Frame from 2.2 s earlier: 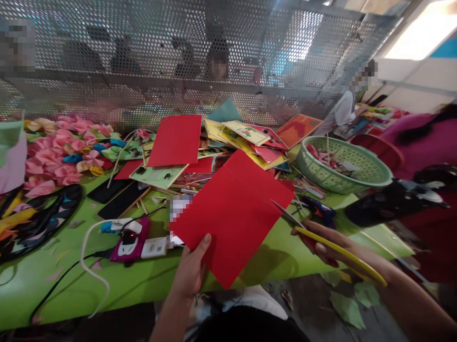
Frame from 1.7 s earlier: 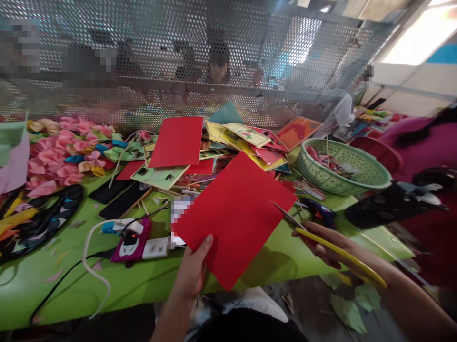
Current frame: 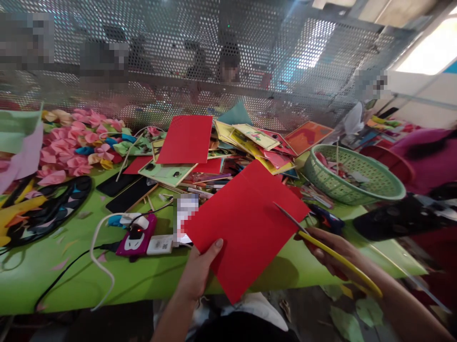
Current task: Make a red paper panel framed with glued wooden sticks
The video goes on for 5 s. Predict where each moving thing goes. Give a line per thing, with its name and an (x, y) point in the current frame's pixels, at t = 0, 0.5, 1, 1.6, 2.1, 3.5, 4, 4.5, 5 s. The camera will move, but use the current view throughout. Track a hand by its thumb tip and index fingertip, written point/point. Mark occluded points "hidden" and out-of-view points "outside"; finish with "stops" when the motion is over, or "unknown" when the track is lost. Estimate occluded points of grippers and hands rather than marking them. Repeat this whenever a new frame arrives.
red paper sheet: (246, 229) (249, 232) (249, 234) (248, 235) (246, 241) (247, 241) (247, 244) (254, 250) (252, 250)
left hand: (221, 238)/(219, 231) (223, 239)/(219, 231) (226, 240)/(224, 234) (225, 240)/(223, 233) (225, 241)/(224, 234) (228, 241)/(227, 238) (227, 242)/(227, 236) stops
right hand: (307, 247)/(294, 234) (310, 250)/(295, 238) (308, 248)/(293, 229) (300, 244)/(293, 238) (303, 248)/(287, 232) (306, 247)/(298, 235) (315, 252)/(297, 237) (312, 261)/(290, 242) (308, 254)/(296, 230)

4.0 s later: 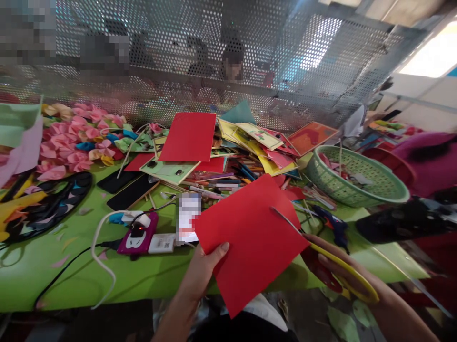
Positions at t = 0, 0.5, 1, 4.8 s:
red paper sheet: (250, 244) (257, 251) (255, 250) (261, 256)
left hand: (230, 242)/(229, 235) (232, 245)/(229, 236) (230, 245)/(228, 236) (235, 251)/(235, 241)

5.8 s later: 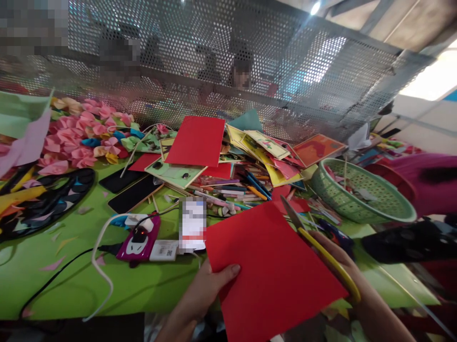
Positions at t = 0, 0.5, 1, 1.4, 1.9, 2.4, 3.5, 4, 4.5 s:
red paper sheet: (270, 273) (260, 267) (274, 292) (271, 295) (266, 279) (280, 281) (279, 280) stops
yellow-handled scissors: (316, 247) (306, 184) (306, 189) stops
red paper offcut strip: (296, 206) (296, 206) (296, 206) (283, 224) (301, 277) outside hidden hidden hidden
thin wooden stick: hidden hidden (252, 222) (252, 222) (252, 222) (252, 222) (254, 231) stops
left hand: (241, 264)/(238, 254) (237, 260)/(235, 251) (251, 286)/(246, 271) (256, 292)/(254, 279) (254, 269)/(246, 248) (243, 266)/(233, 231) (256, 271)/(248, 248) (256, 264)/(246, 240) (253, 261)/(242, 236)
right hand: (307, 246)/(297, 234) (308, 189)/(310, 181) (291, 198)/(288, 190) (273, 218)/(268, 201) unknown

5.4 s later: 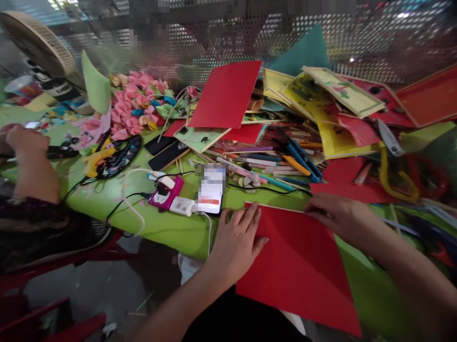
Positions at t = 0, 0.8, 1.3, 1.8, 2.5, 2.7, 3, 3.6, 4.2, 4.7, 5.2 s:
red paper sheet: (296, 266) (297, 264) (298, 263) (297, 259) (297, 259) (298, 258) (300, 241) (312, 270) (297, 268) (295, 259) (286, 233)
thin wooden stick: (278, 208) (280, 207) (279, 202) (277, 196) (277, 196) (277, 196) (277, 196) (277, 196) (277, 196) (277, 196) hidden
blue hot glue gun: (434, 237) hidden hidden hidden hidden hidden hidden hidden outside outside outside
left hand: (267, 237)/(261, 210) (251, 229)/(260, 215) (266, 240)/(263, 218) (266, 243)/(264, 220) (266, 245)/(265, 222) (265, 245)/(264, 216) (278, 208)/(272, 182) (304, 225)/(306, 233) (306, 244)/(304, 247) (301, 231)/(301, 232) (269, 195)/(273, 165)

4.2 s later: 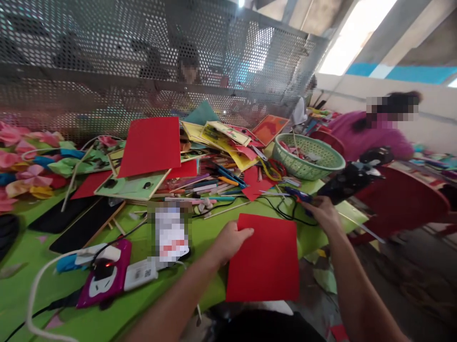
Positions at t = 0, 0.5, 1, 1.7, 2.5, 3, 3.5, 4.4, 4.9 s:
red paper sheet: (264, 256) (260, 251) (246, 235) (249, 241) (249, 241) (249, 241) (249, 241) (251, 223) (243, 220)
blue hot glue gun: (303, 199) (318, 190) (308, 182) (302, 192) (299, 193) (302, 190) (317, 186) (290, 162) (256, 191)
left hand: (260, 231)/(260, 234) (253, 224)/(254, 225) (224, 212)/(217, 188) (280, 195)/(278, 195) (282, 210)/(287, 204) (291, 218)/(294, 221) (226, 222)/(223, 207) (221, 197)/(217, 196) (219, 199)/(212, 200)
right hand: (302, 201)/(313, 201) (321, 192)/(319, 195) (310, 192)/(308, 195) (308, 210)/(297, 206) (306, 211)/(296, 206) (303, 210)/(297, 205) (313, 204)/(311, 198) (286, 179)/(282, 174) (254, 206)/(248, 204)

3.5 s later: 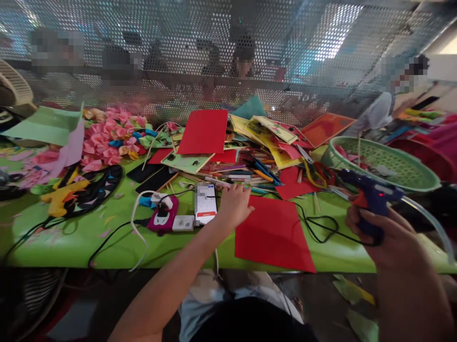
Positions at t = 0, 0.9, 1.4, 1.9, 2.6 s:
red paper sheet: (273, 233) (278, 214) (271, 208) (275, 211) (275, 212)
blue hot glue gun: (371, 195) (340, 162) (291, 185) (282, 193) (281, 193)
left hand: (253, 208)/(254, 195) (254, 184)/(249, 183) (251, 184)/(245, 185) (254, 186)/(250, 182) (257, 186)/(255, 179)
right hand: (359, 213)/(359, 208) (330, 179)/(326, 175) (286, 198)/(279, 197) (276, 205)/(270, 202) (273, 203)/(270, 203)

